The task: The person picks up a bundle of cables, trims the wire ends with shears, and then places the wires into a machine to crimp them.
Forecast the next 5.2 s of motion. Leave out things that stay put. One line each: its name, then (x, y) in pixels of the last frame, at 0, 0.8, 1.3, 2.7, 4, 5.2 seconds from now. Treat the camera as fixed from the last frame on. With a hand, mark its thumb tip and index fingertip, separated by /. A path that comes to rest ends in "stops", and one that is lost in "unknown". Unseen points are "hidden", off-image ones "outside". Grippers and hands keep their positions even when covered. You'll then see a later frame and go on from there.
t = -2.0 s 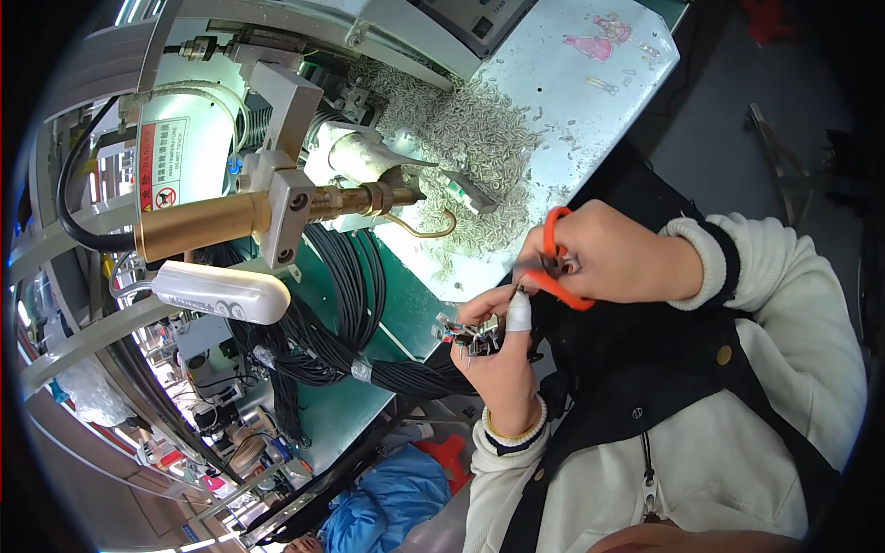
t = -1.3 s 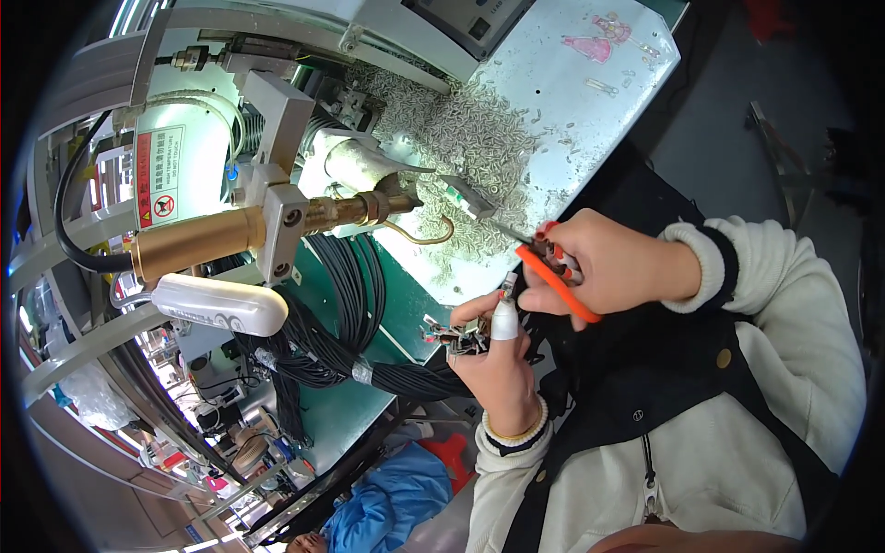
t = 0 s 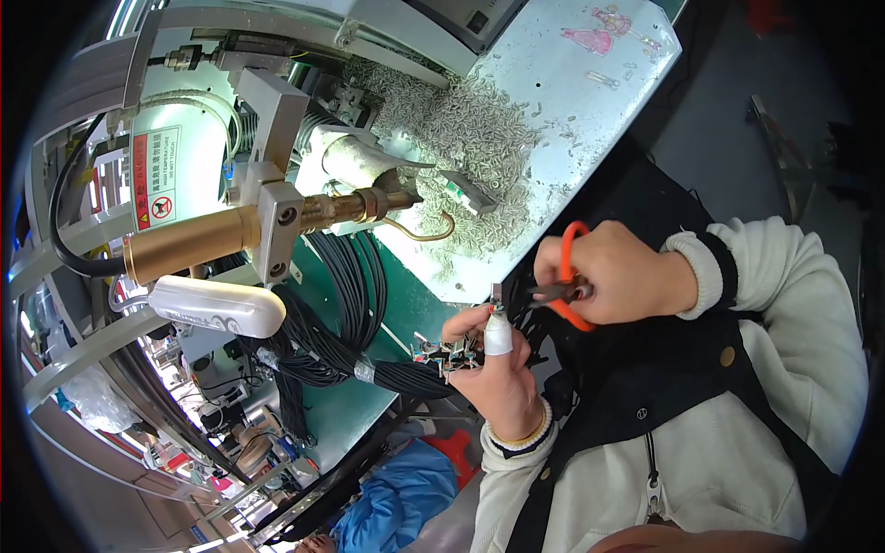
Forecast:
orange-handled shears: (567, 285) (573, 316) (569, 300) (550, 287) (457, 170) (538, 300)
bundle of black cables with metal connectors: (459, 353) (480, 359) (474, 340) (455, 321) (419, 241) (492, 336)
left hand: (489, 315)/(476, 307) (522, 315)/(510, 316) (516, 306)/(493, 293) (493, 296)/(485, 289) (439, 217)/(446, 217) (540, 315)/(526, 285)
right hand: (546, 306)/(548, 287) (540, 290)/(543, 281) (532, 296)/(534, 284) (549, 304)/(575, 293) (456, 191)/(469, 180) (531, 321)/(508, 305)

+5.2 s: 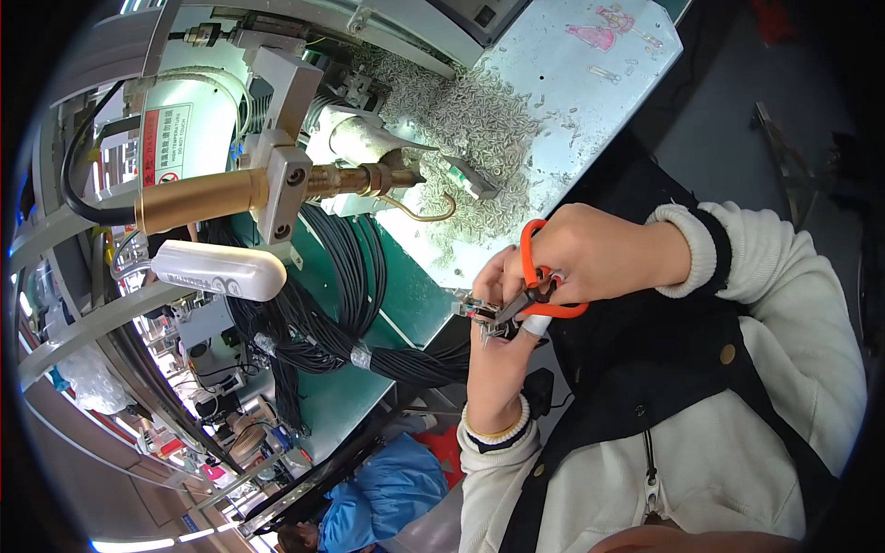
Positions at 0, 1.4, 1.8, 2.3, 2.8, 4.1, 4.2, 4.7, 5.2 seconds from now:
orange-handled shears: (538, 285) (567, 322) (553, 268) (550, 291) (550, 232) (463, 153) (476, 158) (515, 235) (571, 292)
bundle of black cables with metal connectors: (491, 319) (484, 344) (467, 321) (454, 331) (432, 231) (417, 230) (423, 238) (490, 301) (471, 303)
left hand: (539, 301)/(526, 271) (519, 299)/(493, 287) (509, 300)/(495, 290) (502, 301)/(489, 294) (464, 222)/(460, 219) (452, 209)/(450, 203) (454, 221)/(456, 211) (525, 286)/(533, 268) (511, 302)/(507, 263)
right hand: (530, 305)/(508, 288) (548, 286)/(534, 284) (528, 286)/(524, 278) (553, 307)/(573, 285) (528, 256)/(554, 256) (460, 176)/(466, 171) (470, 187)/(478, 182) (520, 268)/(524, 254) (546, 268)/(514, 259)

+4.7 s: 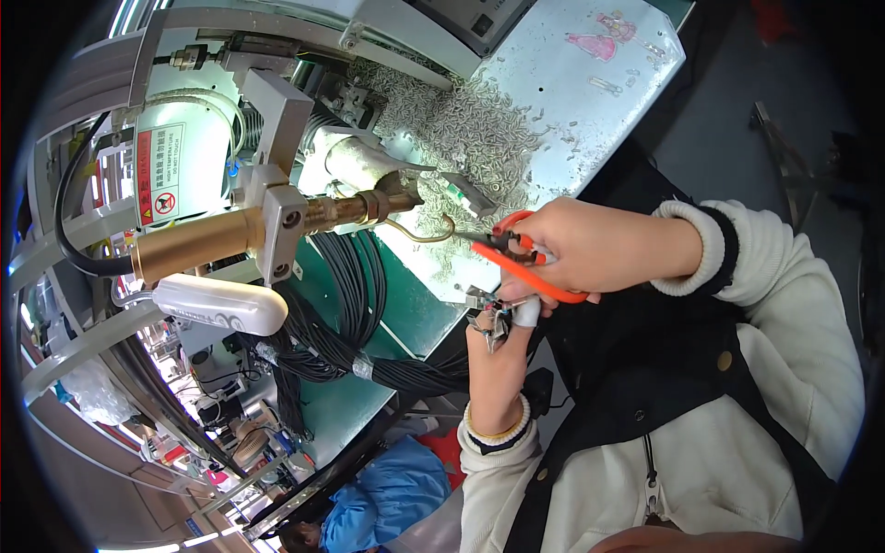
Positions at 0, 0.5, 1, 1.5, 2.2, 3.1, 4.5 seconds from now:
orange-handled shears: (514, 253) (570, 309) (563, 264) (573, 314) (572, 287) (563, 249) (517, 185)
bundle of black cables with metal connectors: (489, 315) (471, 319) (483, 349) (476, 334) (481, 334) (485, 338) (428, 238)
left hand: (524, 301)/(532, 282) (510, 317)/(506, 279) (518, 304)/(501, 294) (509, 305)/(486, 293) (518, 298)/(492, 283) (518, 305)/(493, 297) (449, 221)/(448, 210)
right hand: (519, 286)/(524, 271) (545, 285)/(514, 277) (533, 288)/(524, 273) (537, 282)/(530, 275) (546, 293)/(536, 282) (532, 291)/(534, 288) (499, 213)/(519, 214)

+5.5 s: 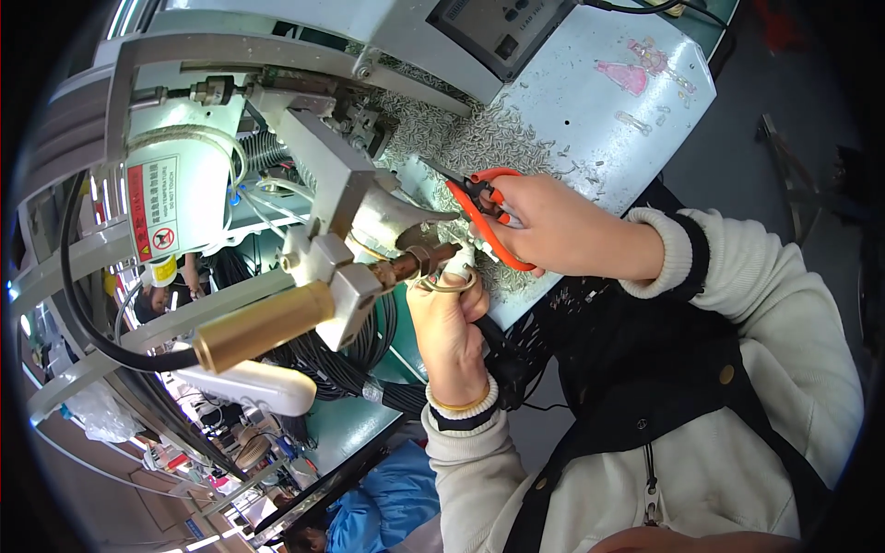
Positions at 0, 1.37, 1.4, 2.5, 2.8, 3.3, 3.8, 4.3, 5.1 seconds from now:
orange-handled shears: (477, 205) (575, 331) (576, 326) (586, 331) (572, 328) (563, 275) (477, 203) (477, 205) (558, 236)
bundle of black cables with metal connectors: (434, 276) (502, 378) (502, 378) (494, 369) (486, 374) (447, 297) (434, 274) (435, 281) (446, 305)
left hand: (456, 257)/(456, 256) (532, 349)/(517, 337) (535, 349)/(520, 337) (528, 346)/(516, 335) (521, 351)/(508, 341) (477, 285)/(476, 271) (462, 262)/(458, 252) (462, 263)/(455, 258) (478, 287)/(475, 278)
right hand: (480, 230)/(486, 220) (557, 341)/(545, 333) (557, 339)/(546, 331) (546, 343)/(541, 326) (568, 349)/(584, 321) (543, 299)/(561, 288) (480, 230)/(499, 223) (482, 235)/(495, 226) (541, 259)/(554, 252)

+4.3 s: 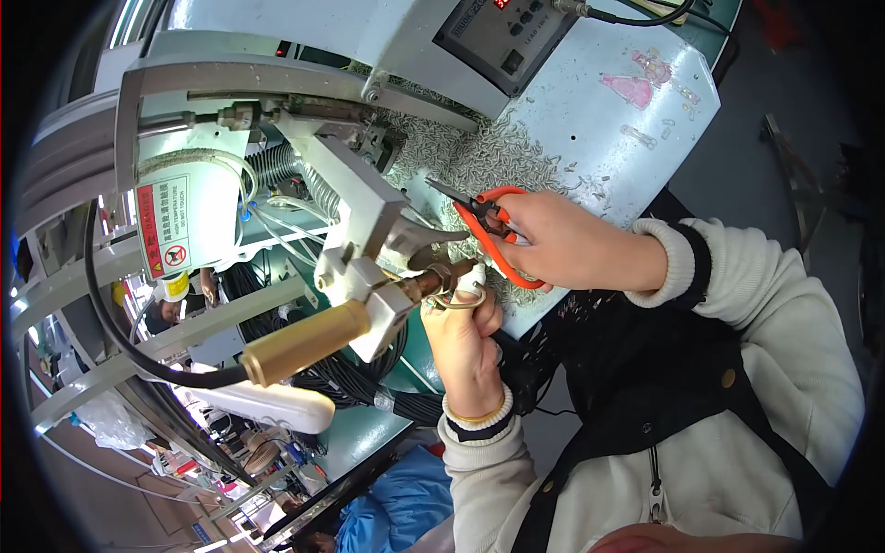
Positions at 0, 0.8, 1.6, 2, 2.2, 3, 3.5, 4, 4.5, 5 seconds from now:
orange-handled shears: (485, 221) (565, 251) (481, 223) (484, 220) (522, 248) (592, 323) (609, 350) (626, 345) (631, 358) (605, 342)
bundle of black cables with metal connectors: (445, 296) (456, 319) (440, 299) (440, 293) (451, 318) (513, 368) (533, 373) (549, 371) (546, 368) (544, 387)
left hand: (471, 278)/(464, 273) (487, 302)/(484, 292) (473, 277)/(466, 271) (471, 275)/(469, 269) (475, 310)/(487, 299) (541, 357)/(535, 318) (564, 351)/(549, 336) (576, 349)/(564, 331) (576, 349)/(571, 334) (577, 356)/(556, 349)
right hand: (490, 251)/(503, 241) (549, 274)/(561, 267) (488, 249)/(502, 238) (490, 250)/(498, 233) (511, 275)/(517, 264) (554, 326)/(534, 317) (586, 344)/(571, 340) (591, 339)/(588, 338) (606, 351)/(594, 347) (574, 347)/(571, 339)

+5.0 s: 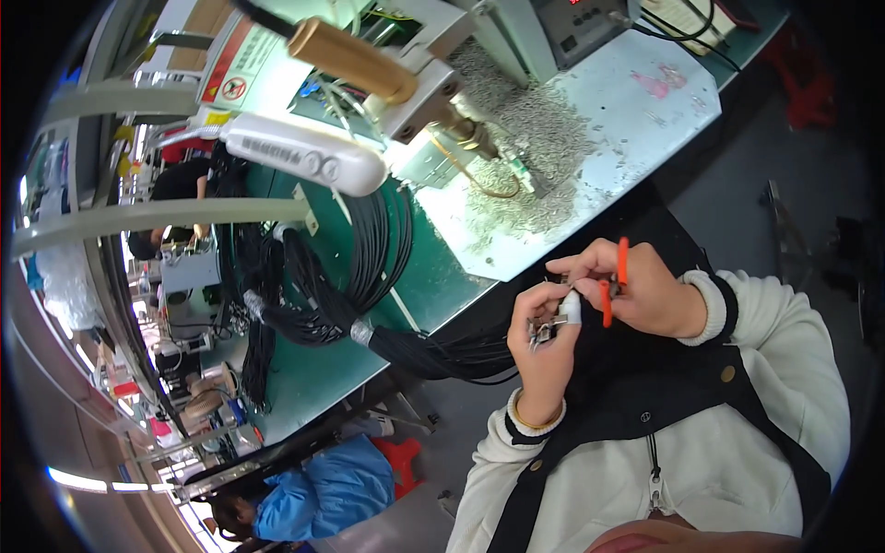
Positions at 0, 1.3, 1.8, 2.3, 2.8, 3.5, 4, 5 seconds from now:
orange-handled shears: (613, 283) (609, 293) (613, 278) (581, 296) (578, 188) (521, 156) (526, 157) (567, 168)
bundle of black cables with metal connectors: (543, 330) (529, 339) (523, 330) (511, 322) (467, 211) stops
left hand: (579, 304)/(562, 289) (564, 309)/(551, 296) (557, 300)/(544, 287) (546, 294)/(537, 287) (492, 199)/(493, 195) (500, 198)/(496, 194) (503, 200)/(491, 196) (503, 203)/(501, 194)
right hand: (583, 283)/(580, 276) (585, 295)/(581, 279) (581, 288)/(582, 276) (578, 315)/(601, 298) (562, 200)/(575, 204) (520, 172)/(528, 171) (524, 171)/(530, 167) (552, 181)/(562, 188)

